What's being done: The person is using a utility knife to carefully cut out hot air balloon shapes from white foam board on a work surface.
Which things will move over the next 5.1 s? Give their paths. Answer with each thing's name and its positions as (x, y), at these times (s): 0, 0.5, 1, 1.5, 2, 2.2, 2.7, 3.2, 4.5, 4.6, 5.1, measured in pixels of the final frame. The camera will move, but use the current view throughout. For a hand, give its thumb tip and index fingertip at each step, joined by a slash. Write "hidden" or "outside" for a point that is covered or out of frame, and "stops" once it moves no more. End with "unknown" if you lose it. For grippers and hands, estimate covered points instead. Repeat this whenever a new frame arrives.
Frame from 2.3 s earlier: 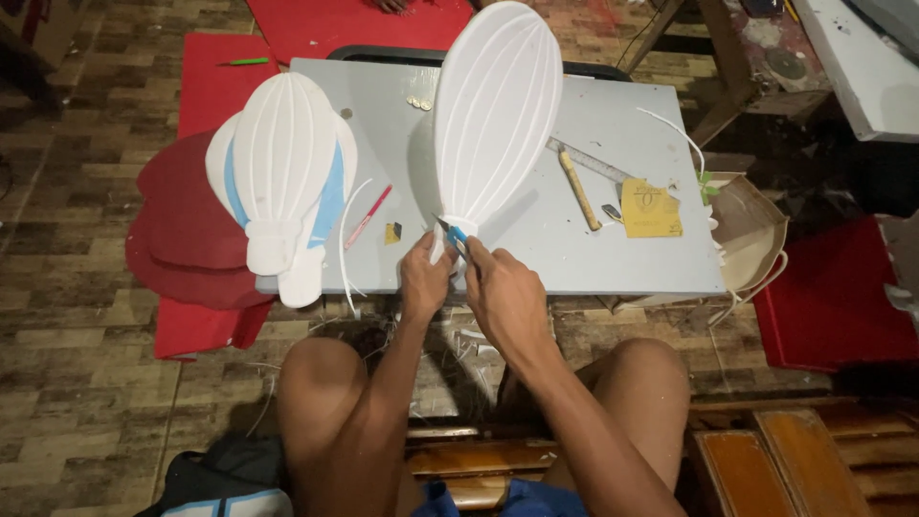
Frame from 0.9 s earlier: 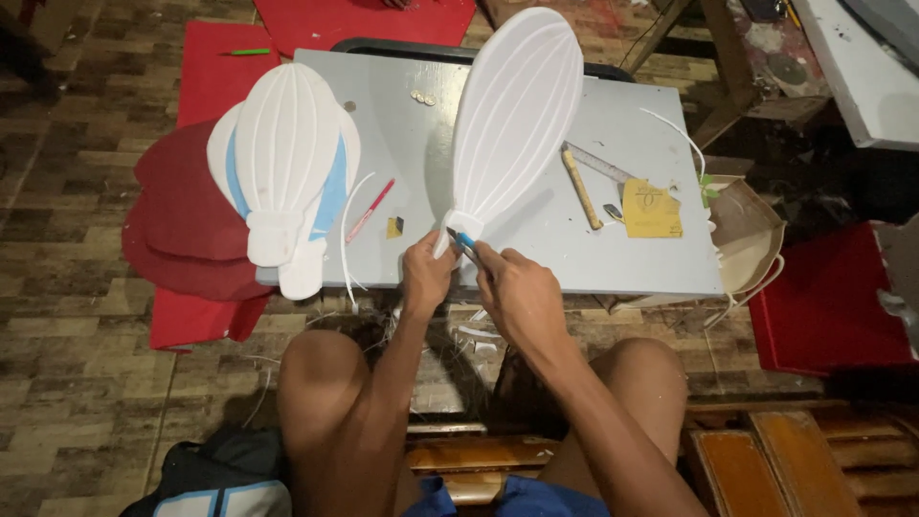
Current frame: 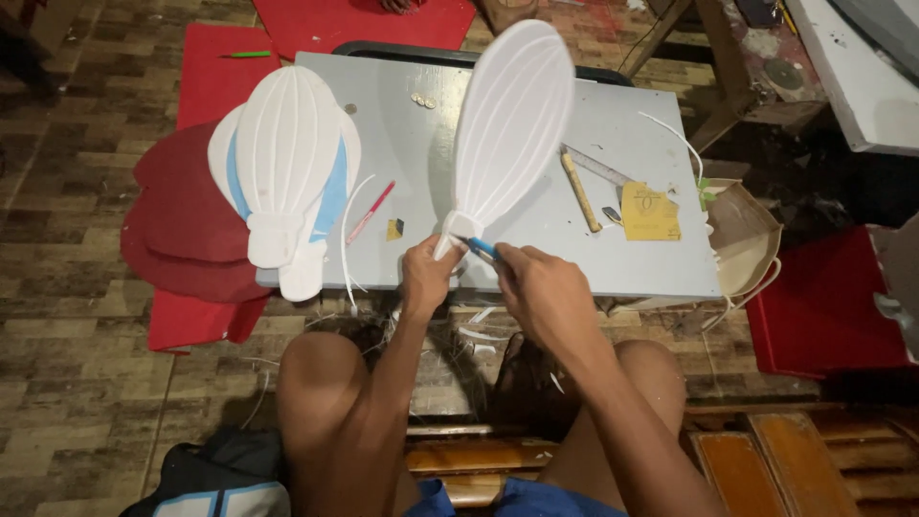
large white foam balloon cutout: (510, 132) (508, 136) (511, 137) (509, 124) (451, 105) (435, 105) (427, 95) (463, 110) (515, 124) stops
blue utility knife: (484, 250) (474, 254) (471, 252) (501, 202) (556, 258) (563, 267) (555, 259) (553, 241) (484, 230) stops
left hand: (463, 249)/(460, 249) (456, 253)/(454, 250) (458, 252)/(458, 253) (456, 244)/(450, 234) (449, 236)/(442, 215) (447, 243)/(439, 216) (450, 244)/(440, 219) (458, 247)/(436, 210) (452, 238)/(442, 207) stops
right hand: (506, 276)/(499, 254) (502, 275)/(478, 259) (497, 278)/(476, 259) (531, 236)/(508, 206) (561, 285)/(561, 268) (570, 297)/(568, 283) (558, 280)/(560, 270) (552, 270)/(557, 256) (509, 259)/(486, 232) stops

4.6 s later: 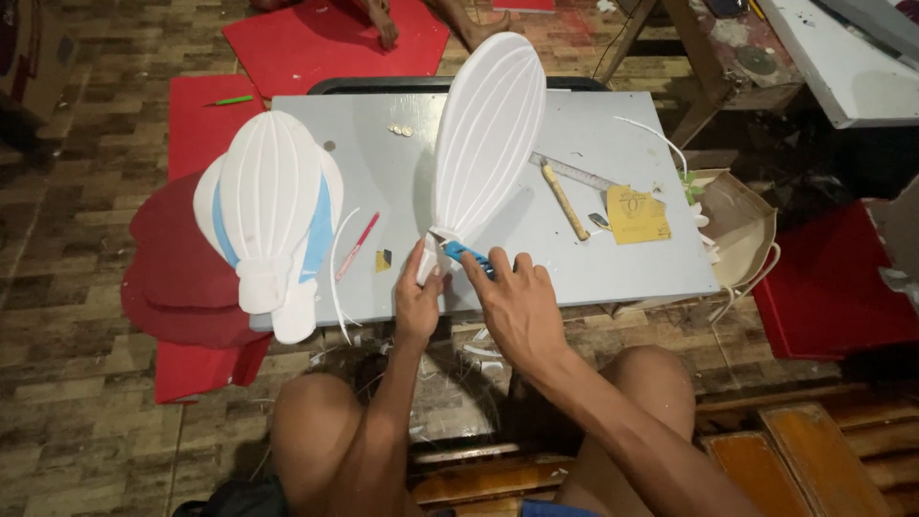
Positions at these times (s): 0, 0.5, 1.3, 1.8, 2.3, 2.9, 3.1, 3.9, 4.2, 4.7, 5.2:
large white foam balloon cutout: (485, 146) (484, 150) (487, 150) (491, 149) (475, 140) (509, 125) (510, 109) (494, 115) (454, 113) (451, 137) (481, 132)
blue utility knife: (465, 256) (465, 253) (471, 239) (475, 238) (492, 214) (545, 216) (546, 206) (538, 195) (534, 219) (520, 214) (569, 196)
left hand: (436, 268)/(423, 238) (436, 267)/(424, 238) (438, 264)/(424, 235) (437, 268)/(423, 239) (431, 262)/(416, 238) (477, 241)/(446, 227) (475, 216)/(467, 217) (486, 229)/(476, 218) (466, 221)/(458, 215) (454, 221)/(443, 219) (449, 221)/(440, 213)
right hand: (495, 281)/(469, 258) (491, 281)/(468, 256) (490, 255)/(482, 241) (499, 255)/(489, 239) (508, 237)/(506, 212) (510, 235)/(521, 235) (514, 224)/(526, 223) (507, 210)/(515, 215) (528, 239)/(538, 230) (523, 246)/(539, 221) (567, 220)/(572, 214)

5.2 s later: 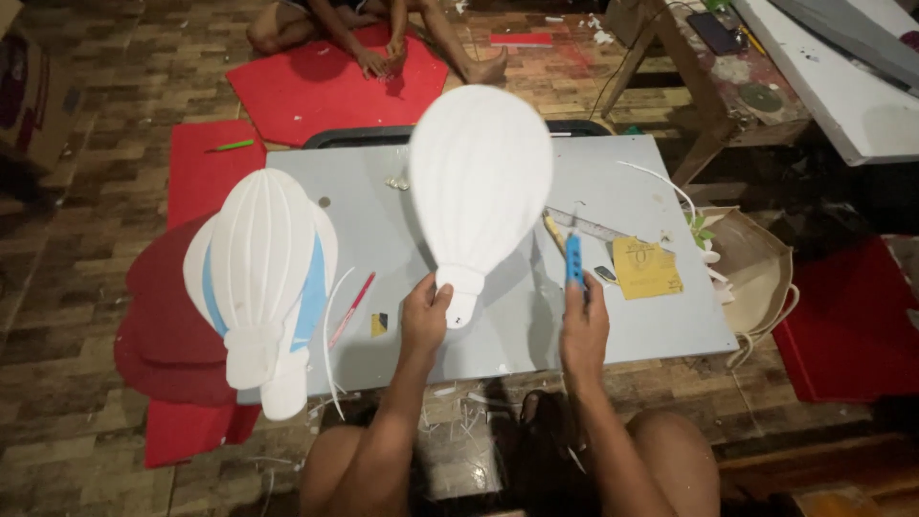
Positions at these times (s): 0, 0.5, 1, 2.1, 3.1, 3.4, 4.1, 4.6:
large white foam balloon cutout: (478, 192) (502, 191) (505, 191) (491, 194) (479, 185) (492, 184) (466, 189) (437, 183)
blue utility knife: (573, 258) (482, 262) (484, 263) (515, 263) (545, 278) (547, 279) (533, 288) (531, 272)
left hand: (447, 286)/(438, 274) (448, 289)/(439, 274) (450, 289)/(440, 274) (448, 288)/(441, 271) (427, 272)/(430, 272) (437, 284)/(412, 267) (453, 312)/(451, 295) (442, 306)/(438, 289)
right hand: (572, 286)/(577, 275) (492, 274)/(488, 257) (495, 274)/(490, 258) (519, 278)/(519, 261) (504, 293)/(522, 292) (508, 293)/(526, 297) (498, 298)/(512, 303) (527, 298)/(544, 277)

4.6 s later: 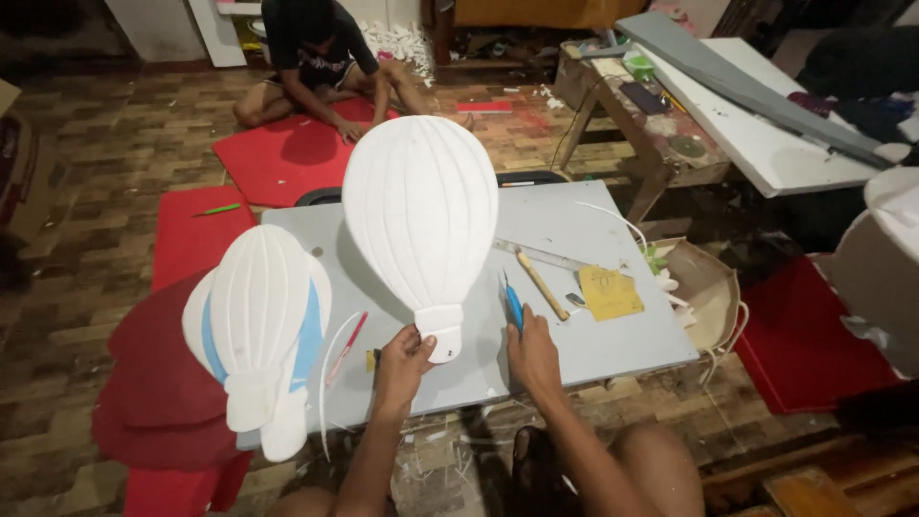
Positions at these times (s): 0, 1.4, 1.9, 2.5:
large white foam balloon cutout: (424, 227) (431, 214) (466, 216) (455, 243)
left hand: (433, 339)/(427, 324) (441, 331)/(435, 316) (397, 337)/(395, 304) (401, 320)/(364, 301)
right hand: (511, 327)/(524, 308) (458, 343)/(467, 326) (477, 334)/(485, 321) (477, 333)/(481, 325)

